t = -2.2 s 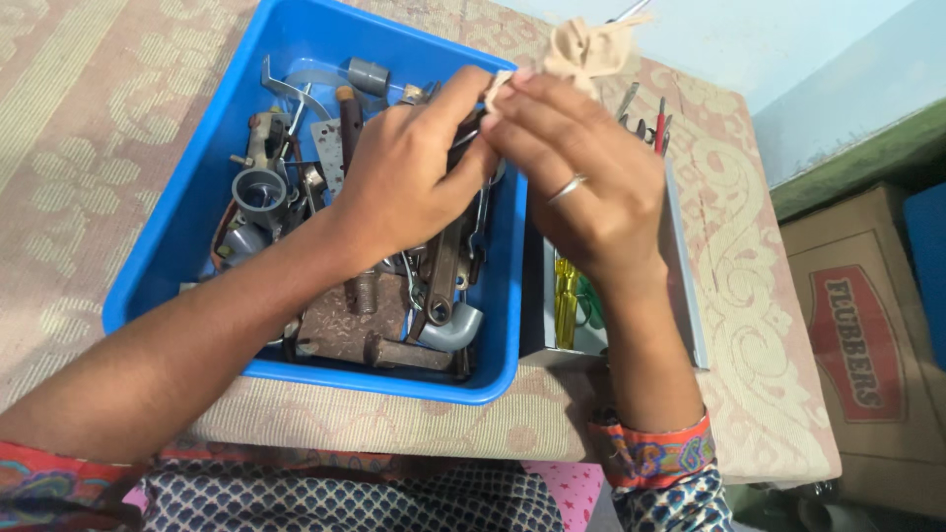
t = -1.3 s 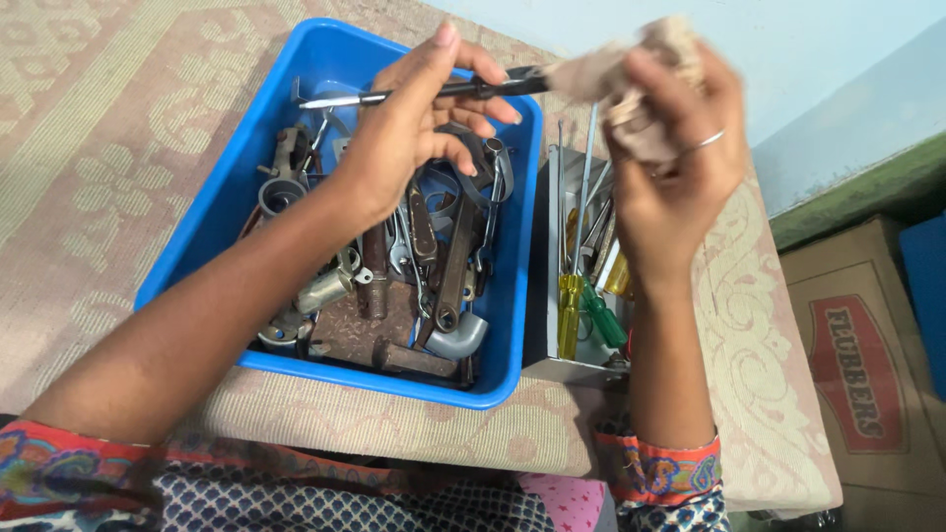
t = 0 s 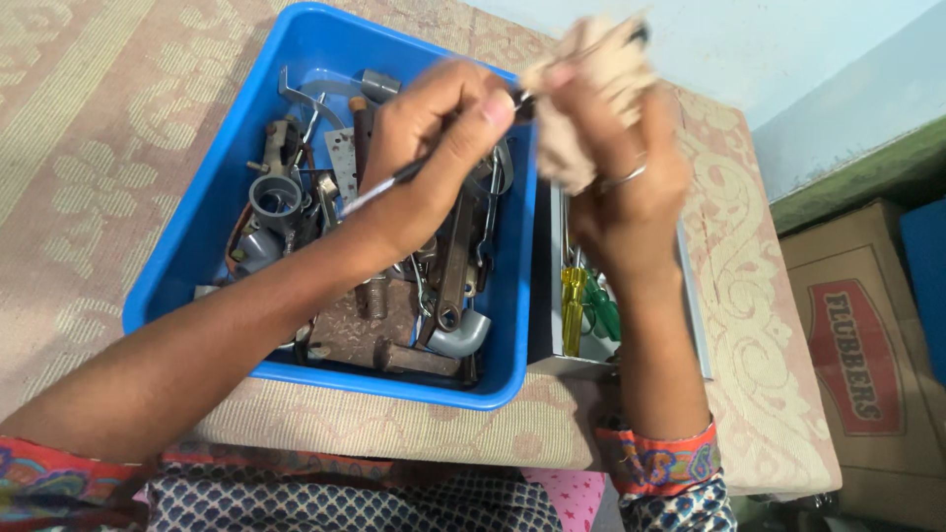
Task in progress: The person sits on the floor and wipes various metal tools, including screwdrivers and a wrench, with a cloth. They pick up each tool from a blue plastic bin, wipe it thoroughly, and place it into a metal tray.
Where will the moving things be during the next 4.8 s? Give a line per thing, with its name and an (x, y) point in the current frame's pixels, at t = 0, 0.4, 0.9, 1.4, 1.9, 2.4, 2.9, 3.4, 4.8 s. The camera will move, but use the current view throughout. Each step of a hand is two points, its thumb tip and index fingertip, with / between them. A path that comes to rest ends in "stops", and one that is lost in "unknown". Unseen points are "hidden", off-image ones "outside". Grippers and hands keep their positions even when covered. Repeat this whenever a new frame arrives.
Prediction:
black-handled screwdriver: (503, 114) (515, 119) (517, 126) (501, 122) (518, 136) (513, 129) (496, 117) (496, 125) (502, 142)
beige cloth: (588, 96) (658, 61) (669, 68) (566, 102) (661, 73) (684, 62) (632, 80) (597, 73) (582, 90)
left hand: (502, 112)/(468, 153) (486, 130)/(505, 163) (490, 129)/(524, 168) (481, 126)/(512, 138) (497, 142)/(517, 170) (489, 129)/(512, 165) (471, 113)/(498, 156) (481, 115)/(482, 163) (491, 148)/(497, 165)
right hand: (573, 121)/(584, 69) (622, 105)/(628, 63) (639, 119)/(634, 53) (561, 133)/(541, 96) (645, 97)/(617, 53) (636, 94)/(616, 36) (568, 132)/(568, 95) (540, 154)/(534, 125) (554, 128)/(549, 107)

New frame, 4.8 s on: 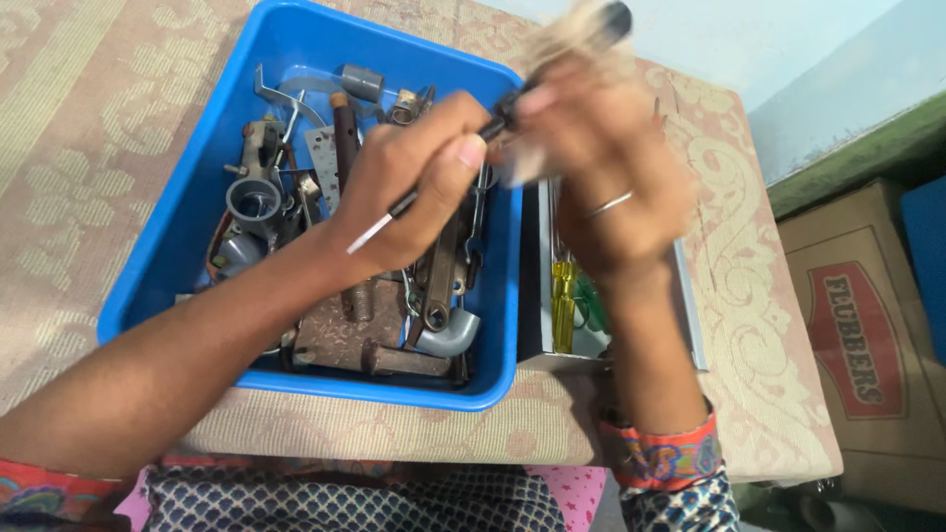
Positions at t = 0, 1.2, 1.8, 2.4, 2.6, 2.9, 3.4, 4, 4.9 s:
black-handled screwdriver: (486, 132) (490, 128) (498, 131) (502, 128) (488, 129) (502, 133) (487, 121) (515, 144) (513, 127)
beige cloth: (569, 74) (543, 74) (608, 57) (610, 78) (546, 75) (614, 68) (507, 78) (669, 71) (561, 86)
left hand: (473, 138)/(483, 156) (496, 142)/(488, 118) (494, 149)/(498, 134) (492, 154)/(494, 135) (493, 145)/(491, 120) (497, 159)/(496, 138) (486, 134)/(488, 104) (506, 172)/(511, 138) (499, 162)/(502, 124)
right hand: (541, 116)/(533, 94) (551, 139)/(531, 114) (593, 89)/(586, 55) (590, 86)/(605, 39) (546, 122)/(526, 92) (605, 76)/(611, 27) (507, 145)/(497, 133) (638, 76)/(656, 26) (560, 115)/(546, 91)

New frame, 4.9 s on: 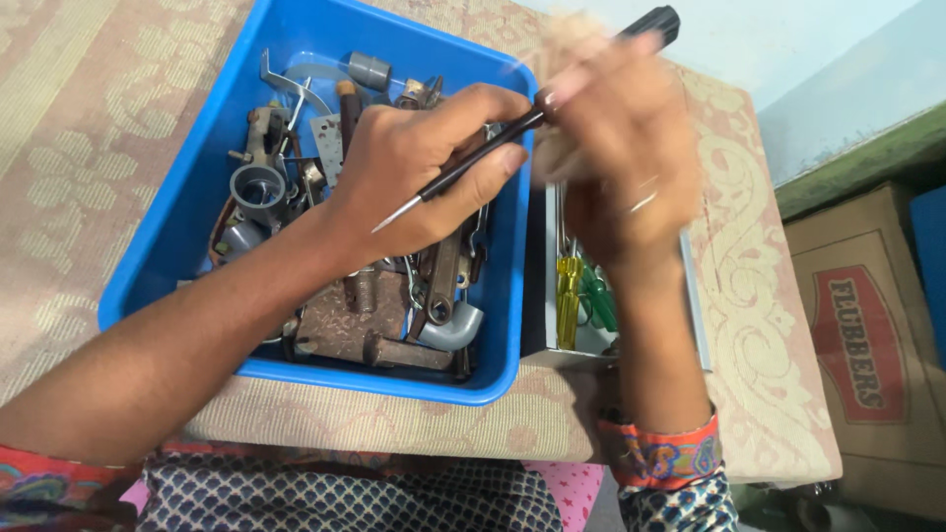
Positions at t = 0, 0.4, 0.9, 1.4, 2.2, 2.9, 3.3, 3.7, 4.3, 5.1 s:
black-handled screwdriver: (525, 123) (525, 127) (527, 133) (527, 159) (593, 122) (565, 103) (566, 123) (552, 120) (546, 116) (558, 119)
beige cloth: (576, 81) (618, 80) (660, 78) (623, 76) (693, 68) (658, 85) (686, 95) (658, 92) (572, 66) (592, 68)
left hand: (511, 158)/(514, 119) (515, 163)/(518, 124) (515, 166)/(522, 126) (521, 183)/(528, 154) (508, 127)/(550, 115) (521, 153)/(534, 141) (519, 160)/(478, 165) (504, 150)/(462, 171) (514, 157)/(480, 164) (525, 159)/(476, 168)
right hand: (574, 111)/(562, 86) (586, 81)/(610, 41) (645, 77)/(679, 18) (629, 104)/(627, 44) (670, 79)/(677, 39) (650, 66)/(661, 9) (666, 75)/(682, 15) (630, 72)/(637, 25) (569, 104)/(566, 77) (584, 102)/(574, 79)

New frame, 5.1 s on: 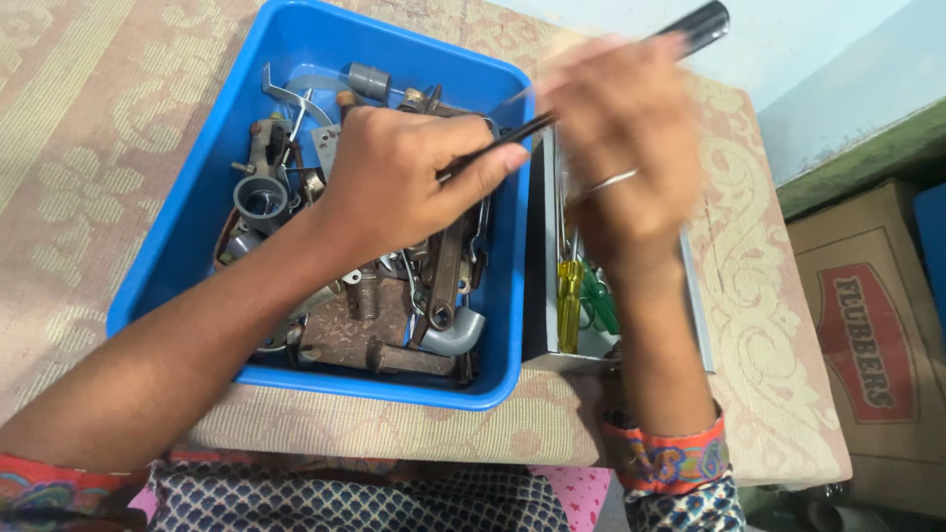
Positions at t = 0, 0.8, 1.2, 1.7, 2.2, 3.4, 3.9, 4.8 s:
black-handled screwdriver: (551, 118) (540, 107) (542, 111) (540, 116) (548, 121) (551, 125) (544, 135) (532, 122)
beige cloth: (584, 66) (573, 53) (577, 56) (587, 54) (619, 70) (664, 73) (661, 59) (599, 62)
left hand: (519, 158)/(471, 168) (514, 156)/(507, 123) (514, 142)/(490, 145) (513, 144)/(477, 159) (517, 161)/(499, 155) (519, 159)/(499, 145) (524, 171)/(517, 137) (516, 156)/(512, 127)
right hand: (576, 100)/(566, 78) (578, 94)/(563, 66) (577, 103)/(566, 74) (572, 105)/(551, 80) (588, 90)/(582, 69) (649, 78)/(629, 49) (640, 67)/(629, 50) (574, 102)/(558, 90)

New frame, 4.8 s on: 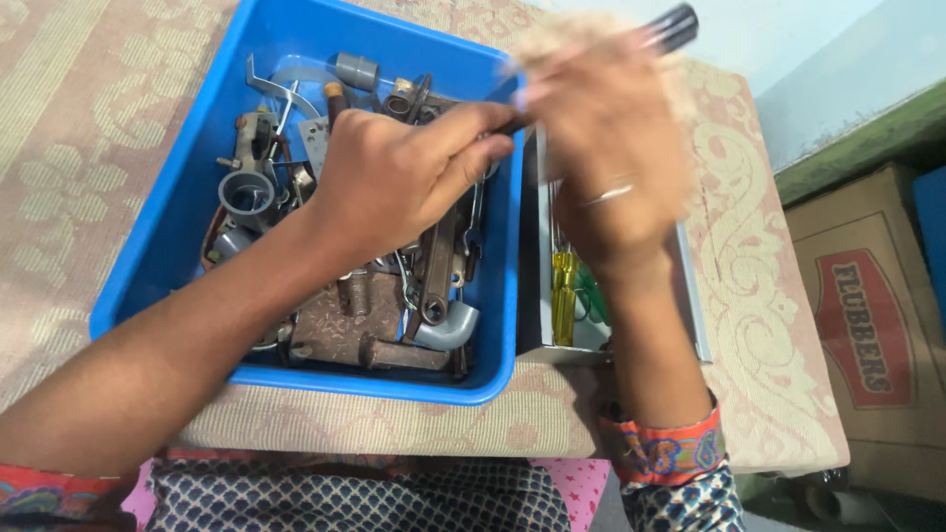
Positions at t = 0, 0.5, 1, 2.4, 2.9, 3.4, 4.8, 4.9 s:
black-handled screwdriver: (525, 118) (516, 122) (521, 128) (506, 107) (499, 116) (522, 120) hidden hidden
beige cloth: (591, 56) (576, 63) (625, 42) (627, 62) (531, 78) (584, 75) (587, 160) (560, 193)
left hand: (508, 153)/(504, 123) (505, 144)/(501, 120) (501, 150)/(500, 135) (496, 133)/(481, 130) (493, 137)/(479, 132) (503, 155)/(489, 140) (474, 155)/(456, 122) (489, 208)/(478, 193)
right hand: (567, 98)/(549, 85) (543, 114)/(534, 98) (593, 78)/(575, 53) (557, 134)/(571, 136) (500, 150)/(494, 114) (558, 93)/(565, 62) (565, 168)/(601, 104) (543, 199)/(570, 156)

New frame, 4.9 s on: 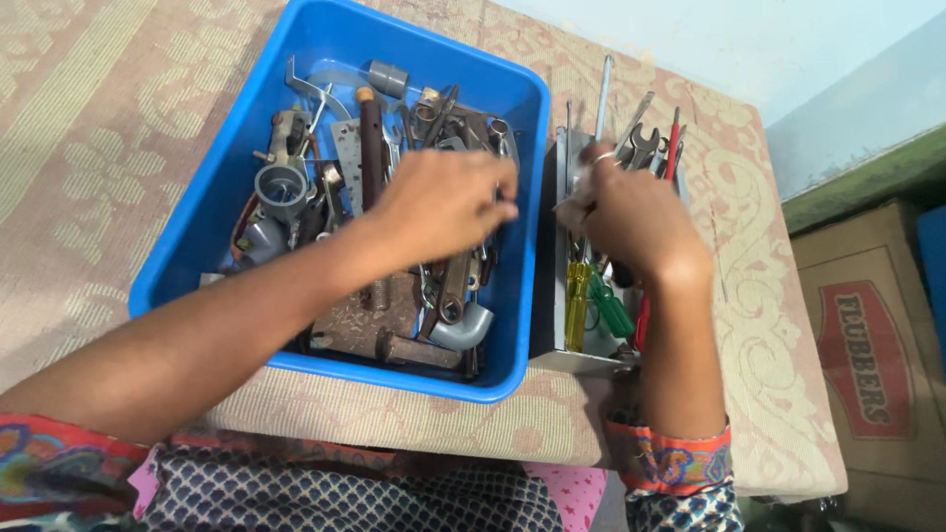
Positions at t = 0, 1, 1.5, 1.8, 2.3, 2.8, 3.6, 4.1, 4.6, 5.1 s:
beige cloth: (579, 199) (586, 153) (580, 150) (596, 142) (650, 88) (634, 68) (627, 85) (639, 90) (544, 101) (630, 77)
silver wrench: (495, 199) (495, 199) (499, 190) (485, 167) (479, 97) (581, 99) (601, 109) (605, 104) (577, 75) (591, 99)
left hand: (512, 210)/(502, 195) (482, 247)/(477, 239) (481, 251)/(484, 242) (463, 197)/(497, 187) (439, 91)/(472, 99) (485, 169)/(492, 172) (515, 179)/(508, 199) (509, 156)/(531, 158) (523, 155)/(526, 155) (530, 206)/(551, 177)
right hand: (563, 204)/(591, 165) (586, 135)/(599, 124) (588, 135)/(597, 122) (607, 118)/(609, 111) (661, 88)/(715, 52) (643, 107)/(652, 74) (594, 115)/(598, 93) (662, 110)/(640, 79) (557, 170)/(536, 91) (647, 102)/(638, 85)

